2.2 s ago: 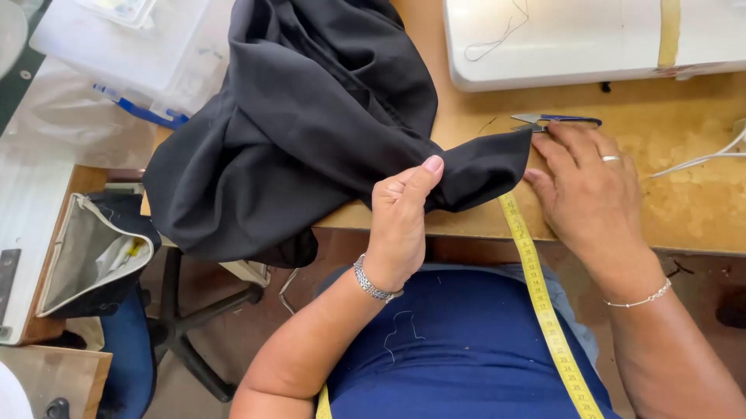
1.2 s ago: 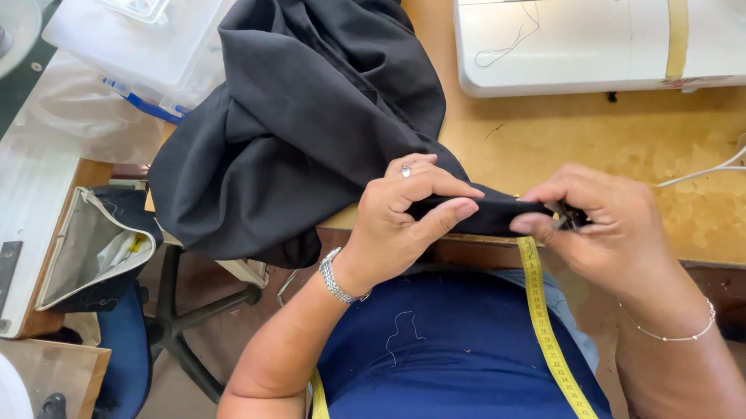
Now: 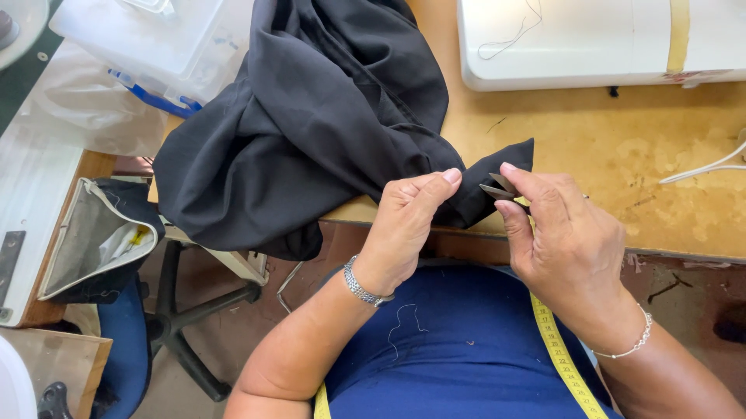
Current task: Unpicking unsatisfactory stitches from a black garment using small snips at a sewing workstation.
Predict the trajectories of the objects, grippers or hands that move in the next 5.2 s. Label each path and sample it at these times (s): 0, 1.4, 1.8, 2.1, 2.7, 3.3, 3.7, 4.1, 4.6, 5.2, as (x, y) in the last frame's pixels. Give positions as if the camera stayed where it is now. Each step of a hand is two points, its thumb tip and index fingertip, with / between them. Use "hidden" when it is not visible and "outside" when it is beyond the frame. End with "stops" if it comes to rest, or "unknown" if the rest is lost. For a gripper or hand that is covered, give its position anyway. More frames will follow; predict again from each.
small thread snips: (518, 196) (522, 200) (522, 199) (523, 199) (516, 197) (508, 193) (526, 185) (549, 175) (523, 202) (524, 204)
left hand: (457, 170)/(415, 204) (472, 187)/(470, 207) (471, 186)/(458, 213) (470, 186)/(459, 213) (468, 190)/(477, 195) (470, 198)/(481, 202) (466, 196)/(478, 199) (458, 184)/(462, 208) (463, 193)/(476, 194) (472, 189)/(485, 191)
right hand: (506, 196)/(508, 170) (509, 200)/(510, 186) (510, 200)/(506, 187) (509, 201)/(507, 188) (507, 189)/(504, 189) (495, 194)/(497, 211) (508, 179)/(502, 207) (536, 187)/(542, 175) (505, 213)/(510, 196) (504, 212)/(510, 189)

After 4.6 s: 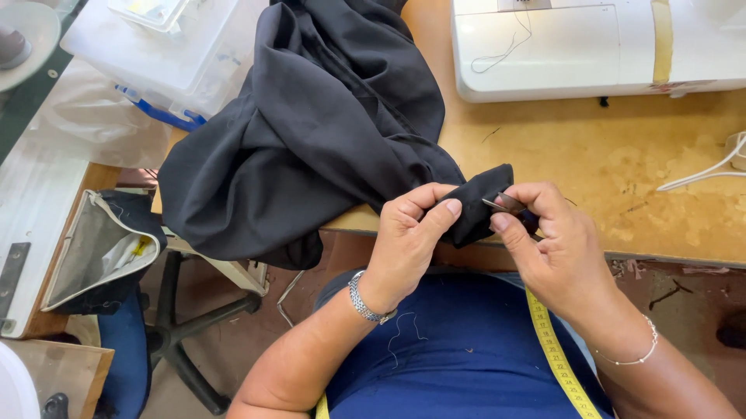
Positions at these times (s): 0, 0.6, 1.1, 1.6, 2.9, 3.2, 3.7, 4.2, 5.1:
small thread snips: (516, 209) (518, 211) (515, 210) (515, 212) (493, 212) (496, 208) (498, 207) (496, 208) (482, 204)
right hand: (499, 221)/(504, 204) (498, 219)/(504, 197) (495, 216)/(501, 197) (496, 217)/(501, 197) (481, 217)/(496, 203) (485, 213)/(500, 198) (488, 211)/(502, 199) (487, 213)/(501, 200) (482, 212)/(489, 206)

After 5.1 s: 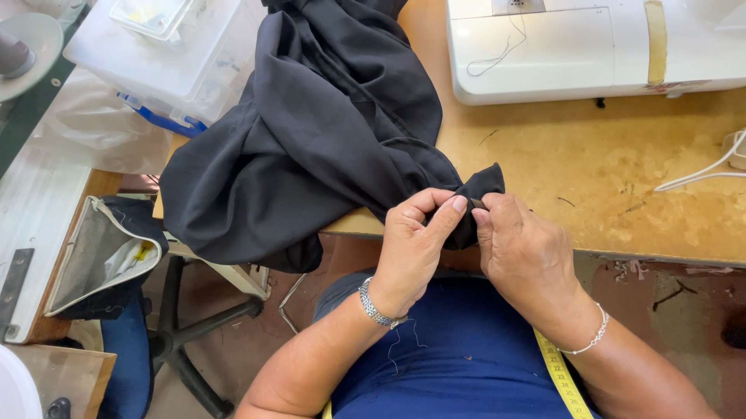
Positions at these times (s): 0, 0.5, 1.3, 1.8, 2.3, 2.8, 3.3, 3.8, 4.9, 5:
small thread snips: (480, 205) (534, 191) (506, 207) (504, 204) (503, 206) (489, 200) (509, 195) (504, 204) (500, 202) (492, 200)
left hand: (463, 198)/(471, 201) (414, 219)/(452, 213) (460, 185)/(451, 216) (461, 184)/(446, 220) (462, 184)/(452, 216) (460, 187)/(471, 197) (460, 185)/(473, 197) (470, 187)/(476, 193) (473, 189)/(478, 197) (476, 190)/(481, 200)
right hand: (481, 213)/(487, 207) (498, 200)/(490, 185) (497, 212)/(497, 178) (494, 209)/(496, 177) (493, 209)/(495, 178) (489, 209)/(491, 189) (500, 202)/(508, 179) (494, 211)/(502, 186) (492, 209)/(500, 185) (491, 208)/(495, 190)

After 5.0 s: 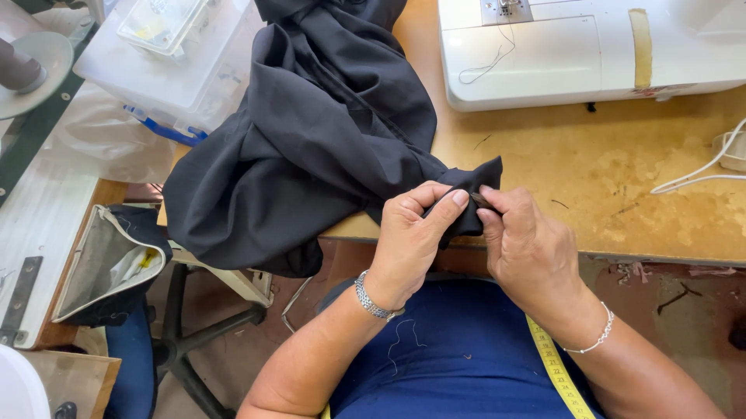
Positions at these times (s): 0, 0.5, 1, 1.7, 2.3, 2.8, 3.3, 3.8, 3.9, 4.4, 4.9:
small thread snips: (485, 203) (524, 215) (552, 208) (509, 214) (506, 212) (503, 210) hidden hidden hidden hidden (556, 226)
left hand: (468, 192)/(473, 202) (471, 215)/(482, 203) (438, 208)/(452, 215) (463, 216)/(471, 213) (470, 219)/(473, 215) (475, 213)/(472, 214) (472, 218)/(475, 232) (476, 220)/(472, 231) (474, 214)/(471, 225) (459, 222)/(473, 227) (468, 233)/(469, 232)
right hand: (483, 210)/(487, 192) (518, 196)/(502, 194) (523, 180)/(525, 200) (498, 223)/(492, 194) (493, 223)/(492, 196) (491, 222)/(494, 194) (486, 206)/(491, 216) (507, 211)/(508, 213) (522, 206)/(518, 213) (524, 205)/(516, 207) (503, 230)/(535, 204)

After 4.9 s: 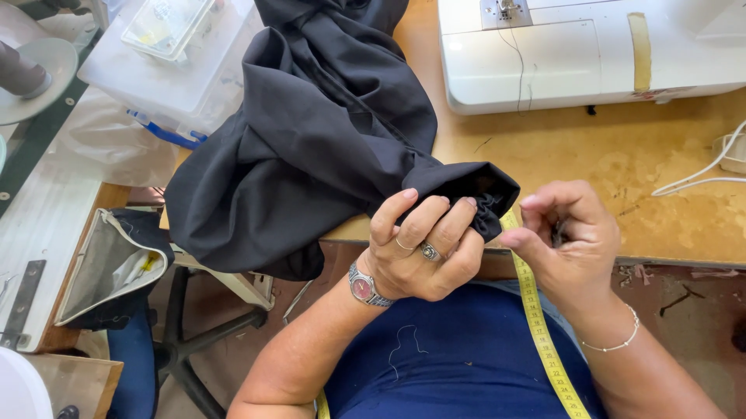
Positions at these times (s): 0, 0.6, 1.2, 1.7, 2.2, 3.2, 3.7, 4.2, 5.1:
small thread snips: (557, 230) (549, 228) (544, 231) (540, 223) (562, 179) (531, 224) (564, 227) (545, 229) (559, 215)
left hand: (469, 239)/(471, 237) (456, 223)/(457, 230) (447, 211)/(452, 231) (464, 226)/(472, 235) (497, 302)/(500, 308) (447, 219)/(454, 228) (392, 202)/(414, 219) (401, 188)/(426, 208) (538, 322)/(509, 267)
right hand: (504, 235)/(536, 209) (510, 221)/(521, 233) (502, 220)/(514, 229) (488, 221)/(504, 228) (546, 150)/(555, 161) (489, 221)/(475, 201) (514, 214)/(513, 213) (497, 228)/(488, 220) (503, 215)/(525, 189)

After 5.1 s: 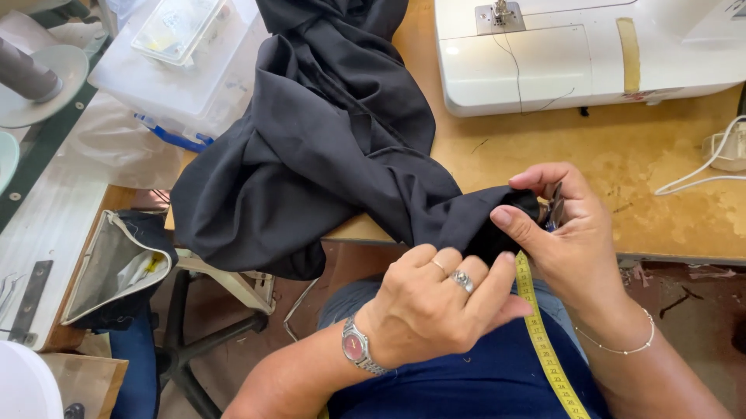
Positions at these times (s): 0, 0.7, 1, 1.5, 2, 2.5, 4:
small thread snips: (552, 209) (550, 213) (548, 178) (508, 199) (491, 206) (486, 235) (519, 199)
left hand: (532, 308)/(504, 257) (447, 257)/(461, 250) (453, 215)/(442, 234) (435, 186)/(397, 211) (433, 185)/(418, 220) (441, 191)/(404, 222) (441, 184)/(406, 222)
right hand: (499, 210)/(519, 185) (510, 211)/(500, 216) (497, 175)/(504, 169) (495, 205)/(499, 174) (478, 211)/(481, 185) (475, 201)/(473, 199) (493, 206)/(510, 166)

